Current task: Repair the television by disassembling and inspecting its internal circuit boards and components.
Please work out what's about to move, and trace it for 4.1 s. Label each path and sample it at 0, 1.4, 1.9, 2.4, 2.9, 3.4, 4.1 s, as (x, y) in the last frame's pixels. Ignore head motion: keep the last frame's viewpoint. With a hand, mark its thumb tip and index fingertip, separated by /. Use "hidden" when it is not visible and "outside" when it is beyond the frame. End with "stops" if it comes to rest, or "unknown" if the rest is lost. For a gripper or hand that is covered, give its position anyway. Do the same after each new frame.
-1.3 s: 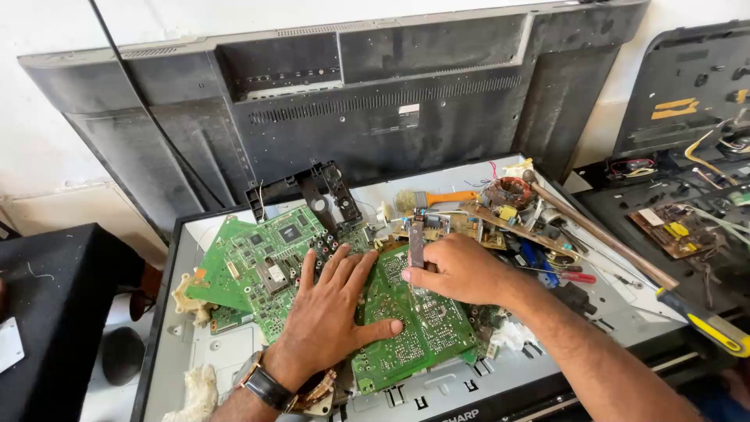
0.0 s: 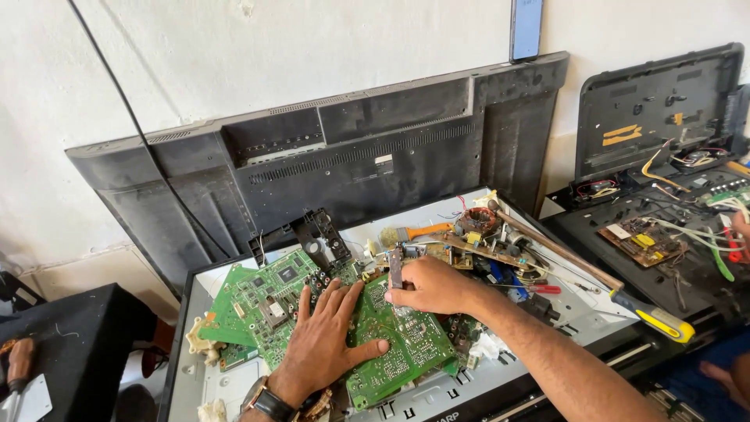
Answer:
flat metal scraper blade: (395, 273) (390, 282) (390, 285) stops
right hand: (388, 298)/(412, 302) (377, 296)/(393, 313) (380, 303)/(394, 315) (385, 305)/(406, 320) (381, 314)/(398, 324) (381, 311)/(400, 319) (380, 314)/(404, 322)

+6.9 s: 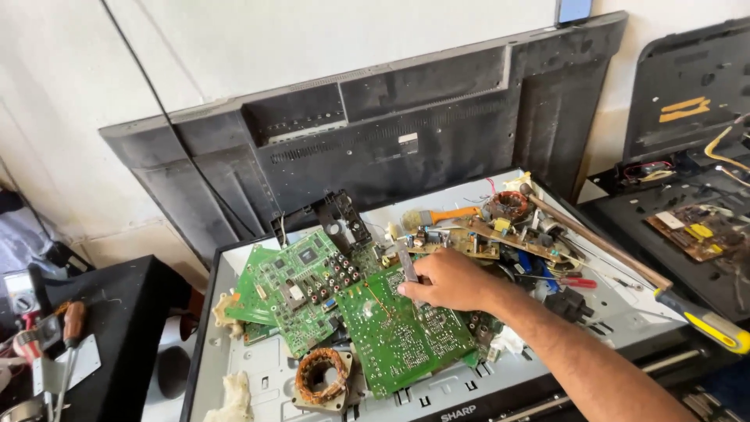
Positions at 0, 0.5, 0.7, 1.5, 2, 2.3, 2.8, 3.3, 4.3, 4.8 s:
large green circuit board with solder joints: (403, 325) (403, 325) (403, 325) (403, 325) (397, 337) (392, 342) stops
flat metal scraper blade: (408, 268) (410, 271) (409, 270) (409, 277) (404, 274) (406, 274) (402, 278) (402, 281) stops
right hand: (403, 289)/(432, 305) (404, 290)/(434, 302) (402, 290)/(432, 305) (402, 297)/(430, 312) (394, 295)/(403, 303) (398, 292)/(400, 293) (390, 288)/(390, 289) (393, 292)/(399, 298) (389, 293)/(412, 315) (388, 292)/(409, 314)

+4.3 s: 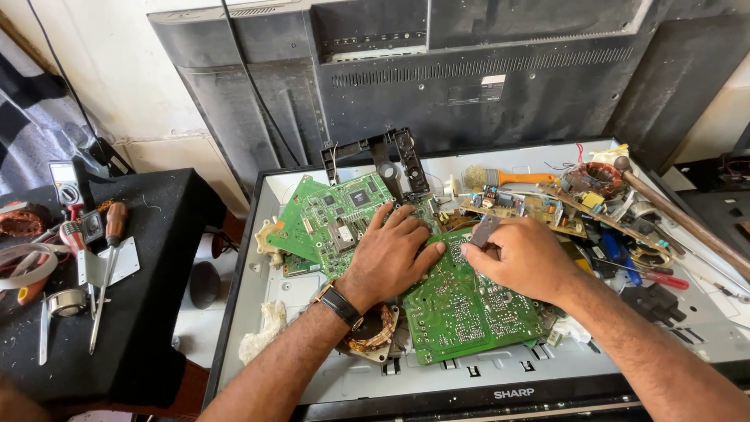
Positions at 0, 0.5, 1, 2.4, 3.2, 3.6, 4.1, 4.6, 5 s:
large green circuit board with solder joints: (471, 294) (470, 295) (470, 294) (469, 294) (468, 293) (468, 293) (467, 293) (460, 296) (451, 302)
left hand: (443, 247)/(424, 246) (442, 247)/(423, 246) (443, 246)/(423, 245) (443, 245)/(424, 246) (442, 245)/(422, 245) (442, 245)/(422, 245) (443, 246)/(421, 245) (438, 248)/(416, 252) (429, 252)/(410, 252)

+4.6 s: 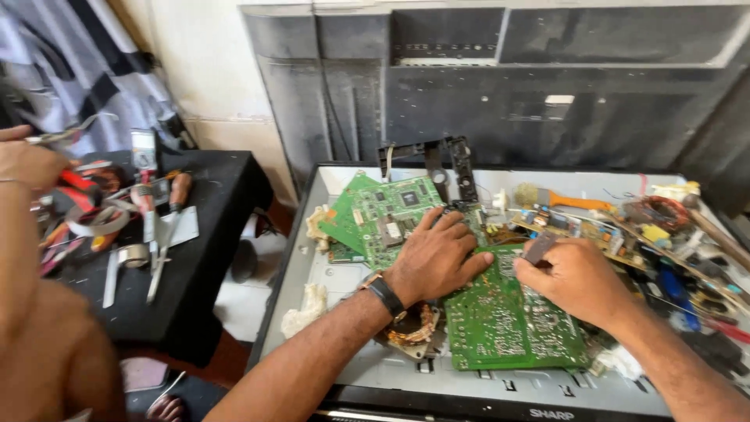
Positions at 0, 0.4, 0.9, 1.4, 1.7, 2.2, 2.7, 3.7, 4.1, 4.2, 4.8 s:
large green circuit board with solder joints: (514, 307) (506, 306) (498, 303) (500, 307) (501, 307) (501, 308) (502, 309) (495, 305) (493, 304) stops
flat metal scraper blade: (538, 250) (535, 245) (531, 237) (536, 237) (539, 237) (540, 236) (538, 239) (529, 241) (520, 243) stops
left hand: (493, 257)/(466, 258) (483, 259)/(459, 258) (483, 254)/(464, 246) (487, 255)/(469, 250) (488, 255)/(469, 250) (488, 255)/(470, 250) (489, 256)/(470, 250) (477, 255)/(460, 250) (474, 257)/(451, 258) (473, 257)/(450, 256) (468, 258)/(447, 254)
right hand: (519, 262)/(543, 282) (511, 260)/(548, 284) (510, 251)/(524, 267) (518, 243)/(543, 277) (520, 243)/(543, 276) (521, 243)/(540, 274) (518, 246)/(539, 278) (508, 252)/(525, 272) (496, 257)/(520, 284) (496, 257)/(528, 285) (491, 258)/(535, 288)

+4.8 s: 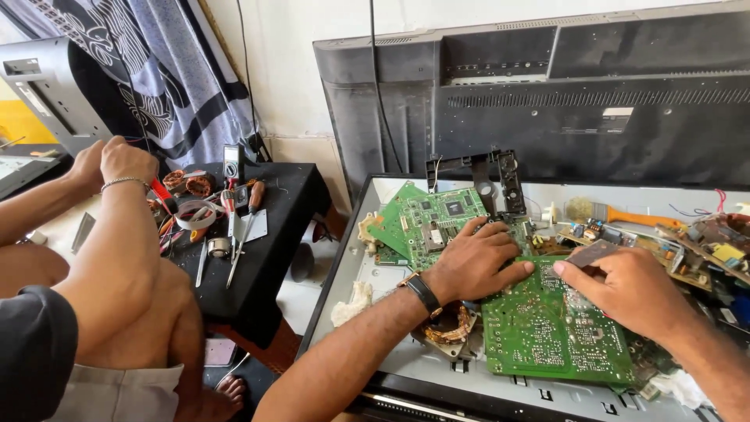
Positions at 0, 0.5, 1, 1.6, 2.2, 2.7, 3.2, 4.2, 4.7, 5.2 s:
flat metal scraper blade: (588, 257) (590, 256) (588, 256) (589, 262) (584, 264) (585, 258) (588, 263) (591, 272) stops
left hand: (532, 269)/(509, 265) (532, 269)/(507, 267) (532, 270)/(512, 266) (536, 272)/(515, 268) (528, 273)/(509, 268) (527, 276)/(510, 268) (536, 275)/(511, 272) (541, 274)/(519, 269) stops
right hand: (557, 270)/(608, 305) (557, 269)/(611, 300) (560, 268)/(577, 288) (564, 274)/(573, 291) (557, 277)/(594, 304) (559, 271)/(598, 297) (565, 284)/(608, 307) (567, 280)/(600, 318) (564, 277)/(602, 313) (566, 276)/(618, 315)

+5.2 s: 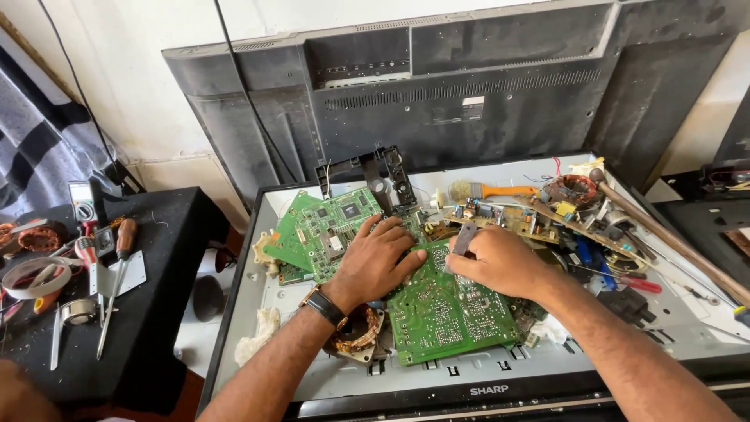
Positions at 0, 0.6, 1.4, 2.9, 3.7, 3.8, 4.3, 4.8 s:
large green circuit board with solder joints: (449, 300) (448, 299) (439, 277) (438, 250) (431, 258) (430, 258) (433, 260) (428, 272)
flat metal scraper blade: (462, 244) (467, 244) (510, 198) (501, 198) (500, 204) (501, 203) (496, 206) (482, 217)
left hand: (426, 254)/(412, 251) (426, 251)/(412, 253) (410, 233)/(411, 245) (399, 233)/(401, 251) (397, 231)/(377, 256) (397, 231)/(378, 255) (394, 230)/(400, 238) (398, 234)/(392, 241)
right hand: (440, 251)/(484, 276) (445, 251)/(475, 276) (498, 191)/(465, 204) (479, 204)/(469, 207) (473, 210)/(467, 221) (474, 211)/(467, 221) (473, 209)/(486, 237) (457, 225)/(452, 230)

